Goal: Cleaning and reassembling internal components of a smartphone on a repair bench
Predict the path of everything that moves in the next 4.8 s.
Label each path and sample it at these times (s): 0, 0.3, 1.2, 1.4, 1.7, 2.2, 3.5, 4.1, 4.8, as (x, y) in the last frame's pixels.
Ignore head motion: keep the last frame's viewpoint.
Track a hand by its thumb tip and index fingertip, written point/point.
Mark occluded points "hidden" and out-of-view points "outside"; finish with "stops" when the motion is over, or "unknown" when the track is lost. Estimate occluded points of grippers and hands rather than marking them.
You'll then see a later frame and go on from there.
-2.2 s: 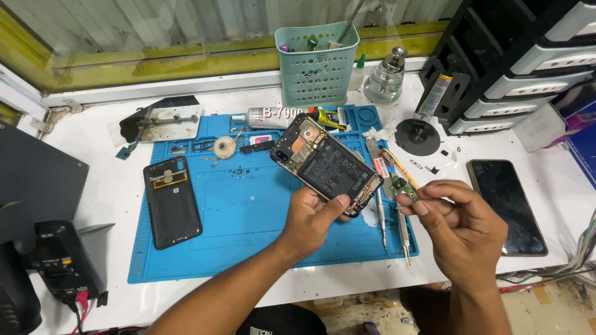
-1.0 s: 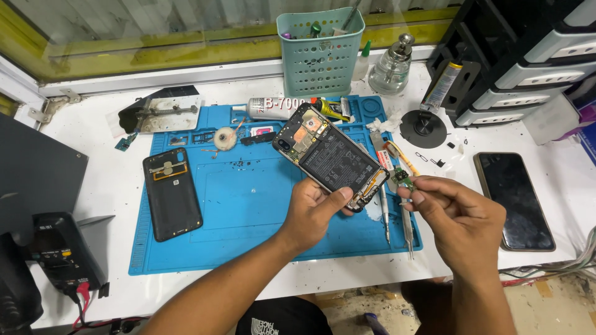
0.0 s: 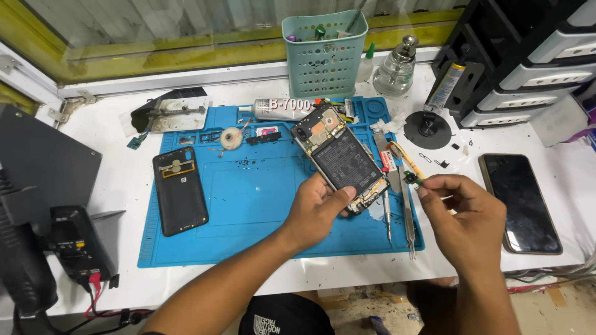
opened smartphone with exposed battery: (340, 158) (341, 191) (301, 215) (298, 202) (301, 200) (306, 213) (312, 211) (304, 209) (301, 208)
small green circuit board: (413, 180) (427, 166) (410, 169) (402, 167) (409, 175) (393, 174) (385, 205) (376, 200) (358, 212)
left hand: (352, 189)/(353, 180) (360, 215)/(360, 204) (317, 237)/(320, 258) (313, 229)/(308, 250) (310, 240)/(300, 214) (331, 241)/(323, 232) (336, 259)/(343, 222) (328, 247)/(341, 209) (345, 212)/(351, 199)
right hand: (424, 187)/(427, 185) (439, 176)/(441, 174) (421, 179)/(423, 175) (411, 176)/(416, 171) (421, 183)/(422, 180) (403, 180)/(406, 175) (398, 220)/(388, 214) (388, 214)/(384, 204) (367, 226)/(364, 215)

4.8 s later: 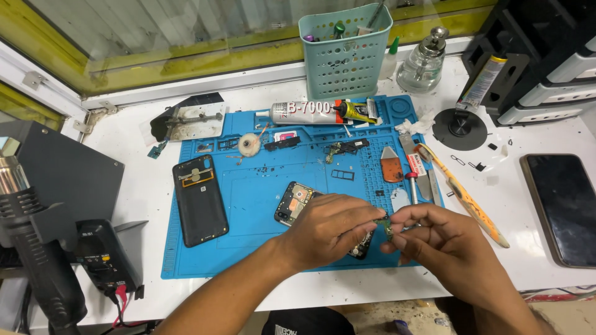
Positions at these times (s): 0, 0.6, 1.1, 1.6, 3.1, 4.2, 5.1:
opened smartphone with exposed battery: (324, 221) (324, 221) (324, 221) (324, 221) (325, 227) (199, 213) (203, 213)
small green circuit board: (386, 225) (386, 227) (387, 227) (386, 228) (439, 210) (433, 210) (434, 214)
metal PCB holder with spring clamp: (197, 122) (197, 122) (197, 122) (197, 122) (197, 122) (197, 122) (199, 109)
left hand: (373, 227)/(380, 213) (376, 227)/(380, 214) (377, 229)/(380, 216) (376, 231)/(380, 218) (339, 263)/(342, 208) (227, 202)/(216, 177) (190, 114)/(192, 109)
right hand: (396, 240)/(393, 227) (394, 247)/(390, 226) (396, 241)/(391, 224) (398, 237)/(389, 217) (446, 204)/(441, 195) (442, 207)/(437, 200) (446, 216)/(442, 209)

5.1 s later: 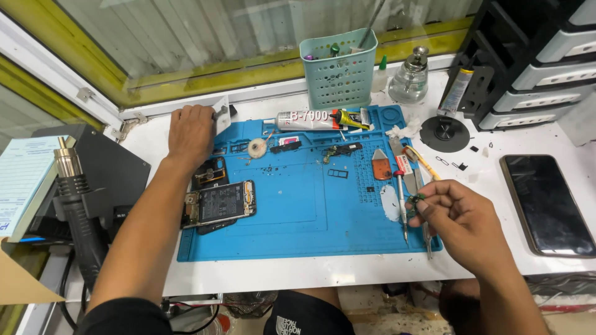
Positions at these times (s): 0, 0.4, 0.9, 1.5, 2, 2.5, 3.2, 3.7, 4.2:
small green circuit board: (414, 202) (412, 199) (419, 201) (405, 205) (392, 214) (367, 219) (374, 222) (365, 218) (361, 219)
metal PCB holder with spring clamp: (216, 115) (290, 161) (355, 202) (353, 205) (351, 204) (350, 201) (354, 201) (353, 201) (348, 198)
left hand: (208, 122)/(210, 117) (283, 154)/(281, 128) (350, 191)/(353, 169) (351, 193)/(354, 168) (347, 222)/(356, 213) (351, 220)/(358, 217) (352, 219)/(359, 220) (346, 205)/(357, 193) (350, 228)/(339, 232)
right hand: (424, 203)/(421, 198) (422, 198)/(423, 196) (430, 204)/(433, 202) (415, 211)/(408, 194) (404, 219)/(399, 207) (378, 221)/(374, 215) (386, 225)/(380, 215) (371, 221)/(370, 212) (369, 224)/(369, 214)

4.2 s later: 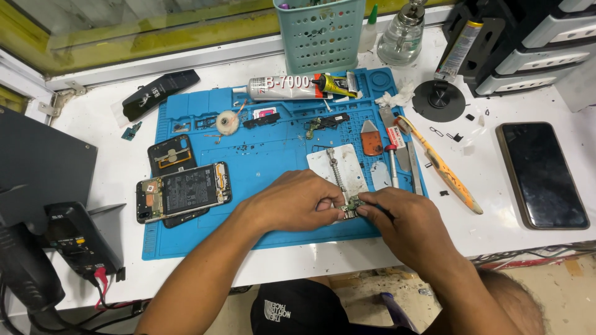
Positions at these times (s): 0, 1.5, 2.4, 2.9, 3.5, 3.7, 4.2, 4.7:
left hand: (340, 214)/(329, 219) (335, 206)/(343, 213) (335, 208)/(334, 216) (334, 207)/(335, 216) (335, 208)/(328, 216) stops

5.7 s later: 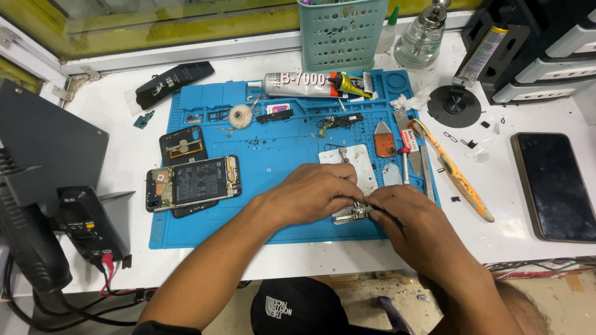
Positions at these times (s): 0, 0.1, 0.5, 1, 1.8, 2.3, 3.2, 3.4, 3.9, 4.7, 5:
left hand: (353, 201)/(363, 203) (353, 204)/(364, 205) (351, 203)/(358, 205) (355, 209)/(356, 212) (352, 207)/(352, 212) (354, 210)/(356, 209) (353, 209)/(357, 210) (353, 209)/(355, 211) (352, 212)/(357, 172) (359, 229)/(357, 151) (357, 227)/(358, 154)

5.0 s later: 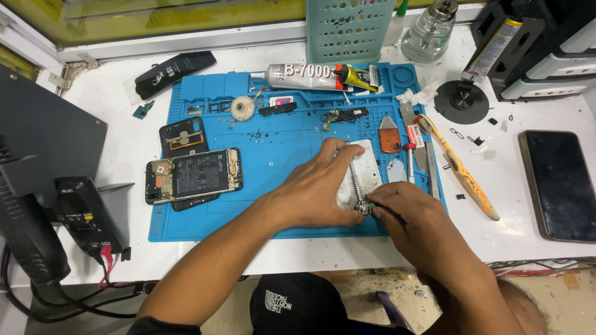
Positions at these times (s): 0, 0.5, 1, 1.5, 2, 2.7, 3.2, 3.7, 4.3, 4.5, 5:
left hand: (361, 224)/(362, 149) (358, 226)/(362, 148) (356, 224)/(361, 147) (360, 230)/(353, 154) (361, 227)/(358, 162) (362, 225)/(351, 172) (361, 224)/(352, 171) (361, 226)/(353, 177) (358, 224)/(355, 176) (357, 224)/(350, 176) (356, 221)/(352, 189)
right hand: (377, 208)/(367, 198) (377, 208)/(366, 197) (377, 209)/(368, 197) (378, 209)/(368, 197) (379, 209)/(368, 198) (379, 209)/(369, 198) (378, 211)/(367, 198) (374, 230)/(362, 181) (371, 222)/(360, 170) (368, 225)/(358, 171) (371, 223)/(359, 181)

